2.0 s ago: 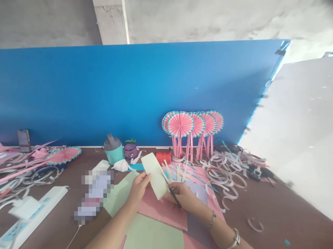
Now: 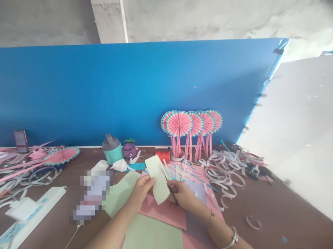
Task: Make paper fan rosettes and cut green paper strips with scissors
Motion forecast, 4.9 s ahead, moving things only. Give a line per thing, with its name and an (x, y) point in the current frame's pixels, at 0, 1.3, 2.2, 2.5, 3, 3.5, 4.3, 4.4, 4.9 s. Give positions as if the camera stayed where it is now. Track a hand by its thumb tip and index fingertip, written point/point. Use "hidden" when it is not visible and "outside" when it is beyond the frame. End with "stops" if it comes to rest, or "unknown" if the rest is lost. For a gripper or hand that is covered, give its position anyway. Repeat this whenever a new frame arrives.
light green paper piece: (157, 178) (160, 180) (161, 181) (161, 181) (161, 181) (157, 179) (145, 168) stops
black-handled scissors: (170, 189) (171, 186) (172, 185) (172, 185) (171, 184) (174, 179) (170, 188) (170, 188) (169, 191)
left hand: (158, 178)/(162, 178) (161, 182)/(165, 180) (163, 184)/(165, 183) (162, 183)/(165, 183) (164, 185)/(166, 185) (157, 177)/(160, 175) (144, 169)/(146, 168) (144, 169)/(146, 168) (146, 170)/(147, 171)
right hand: (166, 198)/(165, 192) (165, 191)/(166, 190) (168, 192)/(168, 191) (170, 193)/(168, 191) (170, 193)/(166, 191) (167, 183)/(168, 183) (161, 197)/(163, 193) (161, 198)/(163, 195) (161, 202)/(163, 198)

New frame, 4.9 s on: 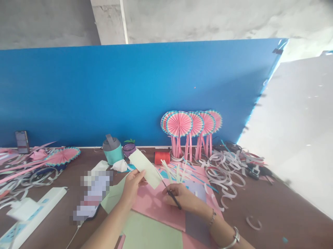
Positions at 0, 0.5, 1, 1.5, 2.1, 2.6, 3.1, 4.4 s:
light green paper piece: (145, 169) (145, 169) (145, 169) (146, 170) (146, 170) (146, 170) (152, 174) (153, 177)
left hand: (146, 170)/(147, 171) (146, 170)/(148, 171) (146, 170)/(147, 170) (146, 171)/(147, 171) (145, 170)/(147, 171) (145, 171)/(147, 171) (151, 174)/(152, 173) (151, 172)/(154, 174)
right hand: (161, 202)/(163, 198) (163, 203)/(163, 199) (163, 203)/(163, 198) (164, 203)/(163, 198) (169, 200)/(165, 198) (169, 200)/(166, 199) (165, 201)/(164, 198) (166, 200)/(165, 199)

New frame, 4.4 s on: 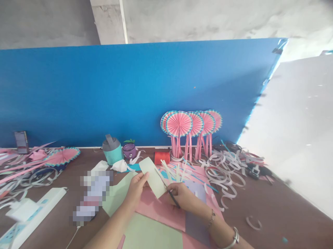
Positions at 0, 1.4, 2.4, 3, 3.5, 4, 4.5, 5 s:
light green paper piece: (153, 177) (157, 181) (159, 183) (159, 183) (159, 183) (160, 184) (161, 184) (157, 181)
black-handled scissors: (169, 192) (170, 190) (170, 189) (169, 189) (169, 189) (170, 189) (170, 189) (177, 177)
left hand: (151, 172)/(154, 174) (157, 177)/(161, 181) (160, 182)/(164, 188) (161, 184)/(162, 192) (161, 184)/(163, 192) (162, 184)/(164, 192) (163, 186)/(161, 195) (157, 178)/(156, 187)
right hand: (166, 201)/(165, 200) (169, 200)/(167, 197) (165, 195)/(166, 194) (164, 194)/(165, 193) (167, 195)/(166, 194) (167, 196)/(166, 195) (170, 196)/(167, 195) (169, 177)/(169, 179)

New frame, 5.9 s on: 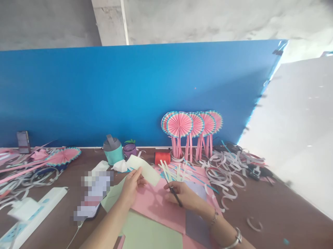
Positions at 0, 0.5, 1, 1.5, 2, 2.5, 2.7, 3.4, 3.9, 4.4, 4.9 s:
light green paper piece: (144, 169) (147, 172) (146, 171) (146, 172) (147, 172) (147, 172) (146, 171) (152, 177) stops
left hand: (143, 167)/(141, 175) (145, 169)/(143, 175) (146, 168)/(143, 177) (145, 169)/(143, 177) (145, 169)/(142, 176) (146, 170)/(143, 176) (147, 172)/(145, 175) (151, 175)/(150, 177) (151, 175)/(149, 177) (153, 177)/(153, 177) (153, 177)/(153, 178)
right hand: (163, 199)/(165, 192) (164, 204)/(164, 197) (165, 203)/(165, 198) (167, 203)/(165, 198) (173, 201)/(166, 198) (171, 200)/(168, 201) (170, 200)/(167, 200) (171, 202)/(166, 199) (170, 202)/(166, 199) (166, 202)/(165, 201) (168, 200)/(166, 201)

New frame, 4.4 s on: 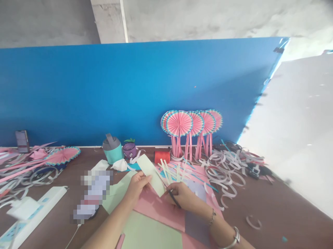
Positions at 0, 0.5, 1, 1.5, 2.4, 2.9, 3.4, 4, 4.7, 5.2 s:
light green paper piece: (151, 176) (152, 176) (153, 177) (154, 179) (157, 180) stops
left hand: (153, 176)/(153, 176) (152, 176)/(153, 177) (154, 177)/(154, 177) (155, 178)/(156, 179) (154, 174)/(155, 182) (154, 174)/(153, 184) (156, 175)/(155, 185) (157, 176)/(155, 187) stops
right hand: (166, 200)/(165, 200) (167, 199)/(165, 200) (166, 201)/(166, 199) (171, 202)/(168, 199) (173, 202)/(168, 198) (171, 202)/(166, 197) (172, 201)/(167, 198) (171, 201)/(167, 196) (166, 197)/(166, 196) (165, 196)/(167, 196)

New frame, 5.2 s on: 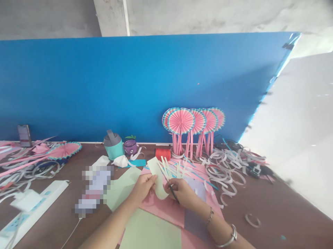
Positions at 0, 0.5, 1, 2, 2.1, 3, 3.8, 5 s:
light green paper piece: (158, 178) (158, 178) (158, 178) (162, 186) (160, 180) (144, 164) stops
black-handled scissors: (170, 187) (170, 187) (170, 187) (173, 180) (175, 178) (170, 186) stops
left hand: (158, 175)/(157, 186) (159, 175)/(156, 187) (160, 176)/(155, 188) (161, 177)/(159, 188) (158, 174)/(158, 185) (147, 166)/(145, 173) stops
right hand: (165, 193)/(167, 193) (165, 194)/(166, 192) (167, 194)/(166, 193) (167, 185)/(167, 187) (167, 179)/(167, 184) (164, 194)/(163, 187) (166, 193)/(164, 188) (168, 195)/(164, 190)

